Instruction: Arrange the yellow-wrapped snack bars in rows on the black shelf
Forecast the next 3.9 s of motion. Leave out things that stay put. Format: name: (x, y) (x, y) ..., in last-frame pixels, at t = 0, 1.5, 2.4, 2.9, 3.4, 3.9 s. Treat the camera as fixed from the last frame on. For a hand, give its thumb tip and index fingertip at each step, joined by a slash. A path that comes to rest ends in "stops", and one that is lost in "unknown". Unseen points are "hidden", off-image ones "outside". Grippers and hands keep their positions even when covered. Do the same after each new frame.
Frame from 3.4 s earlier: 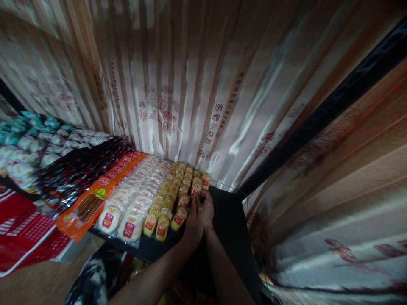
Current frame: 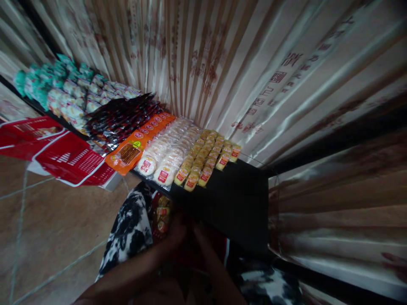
yellow-wrapped snack bar: hidden (235, 191) (239, 159) (236, 159) stops
left hand: (187, 221)/(191, 214) (232, 203)/(235, 193) (241, 172)/(239, 164) (240, 171)/(238, 164) (240, 172)/(238, 165) (228, 213)/(232, 206)
right hand: (192, 217)/(192, 216) (237, 197)/(240, 192) (241, 162)/(241, 159) (238, 162)/(238, 159) (241, 164)/(242, 161) (233, 196)/(232, 189)

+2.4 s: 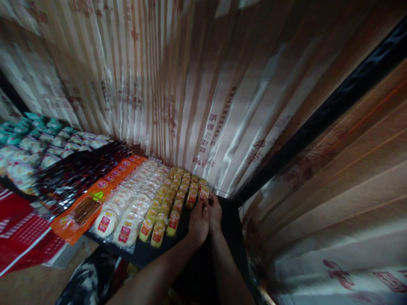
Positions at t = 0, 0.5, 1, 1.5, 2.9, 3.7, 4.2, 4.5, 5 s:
yellow-wrapped snack bar: hidden hidden hidden hidden hidden (164, 296) (188, 262) (197, 240) (194, 211)
left hand: (205, 209)/(204, 200) (205, 207)/(204, 199) (204, 210)/(204, 201) (194, 269)/(200, 255) (158, 283)/(164, 268) outside/(159, 296) (176, 276)/(179, 265) (182, 271)/(186, 250) (192, 235)/(191, 219)
right hand: (206, 197)/(207, 192) (204, 197)/(205, 193) (205, 199)/(209, 194) (201, 242)/(201, 231) (164, 285)/(158, 283) outside/(179, 279) (187, 278)/(192, 260) (198, 250)/(202, 237) (195, 217)/(198, 208)

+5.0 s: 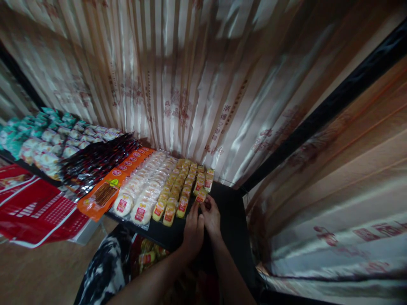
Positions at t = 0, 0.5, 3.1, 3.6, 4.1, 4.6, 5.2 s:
yellow-wrapped snack bar: hidden hidden hidden (160, 266) (165, 265) (197, 236) (196, 201)
left hand: (200, 216)/(198, 204) (199, 209)/(196, 198) (154, 257)/(153, 257) (156, 268)/(158, 257) (160, 262)/(164, 251) (186, 243)/(190, 227) (197, 222)/(196, 209)
right hand: (202, 202)/(205, 195) (199, 196)/(201, 189) (164, 264)/(161, 253) (169, 274)/(165, 262) (171, 282)/(165, 276) (196, 246)/(195, 235) (197, 208)/(199, 204)

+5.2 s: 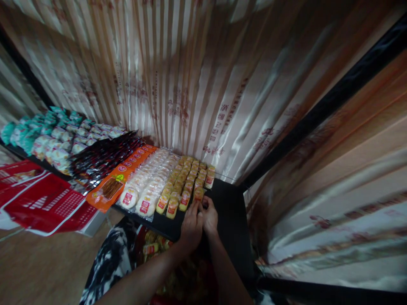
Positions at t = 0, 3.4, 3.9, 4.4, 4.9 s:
yellow-wrapped snack bar: hidden (159, 258) (181, 241) (197, 210) (196, 200)
left hand: (199, 215)/(198, 204) (153, 263)/(156, 262) (171, 254)/(176, 243) (195, 227)/(195, 213) (197, 221)/(198, 207)
right hand: (199, 202)/(201, 199) (167, 267)/(162, 256) (182, 256)/(181, 248) (199, 218)/(199, 215) (199, 207)/(198, 203)

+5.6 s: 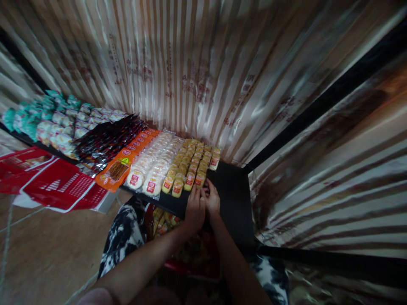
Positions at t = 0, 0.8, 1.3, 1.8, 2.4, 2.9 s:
yellow-wrapped snack bar: hidden hidden hidden (192, 231) (218, 209) (220, 175)
left hand: (200, 198)/(202, 188) (171, 248)/(176, 243) (173, 242)/(179, 235) (184, 232)/(184, 238) (206, 211)/(209, 222) (221, 191)/(218, 183)
right hand: (202, 188)/(205, 179) (184, 251)/(180, 239) (185, 244)/(184, 241) (197, 239)/(195, 227) (220, 213)/(218, 205) (222, 178)/(224, 176)

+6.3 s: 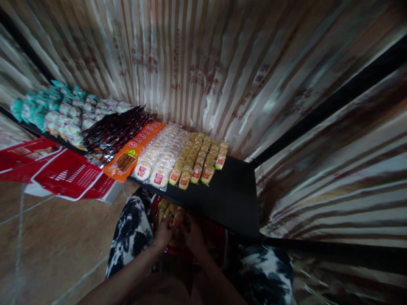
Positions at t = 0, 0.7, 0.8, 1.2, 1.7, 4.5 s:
yellow-wrapped snack bar: (177, 219) (216, 200) (219, 197) (222, 179) (217, 168) (219, 169)
left hand: (173, 227)/(176, 222) (210, 209)/(213, 200) (215, 208)/(218, 196) (227, 194)/(226, 184) (225, 183)/(223, 174) (170, 222)/(176, 218)
right hand: (182, 225)/(182, 213) (219, 208)/(222, 200) (223, 202)/(226, 195) (226, 183)/(227, 177) (223, 173)/(224, 166) (179, 223)/(173, 218)

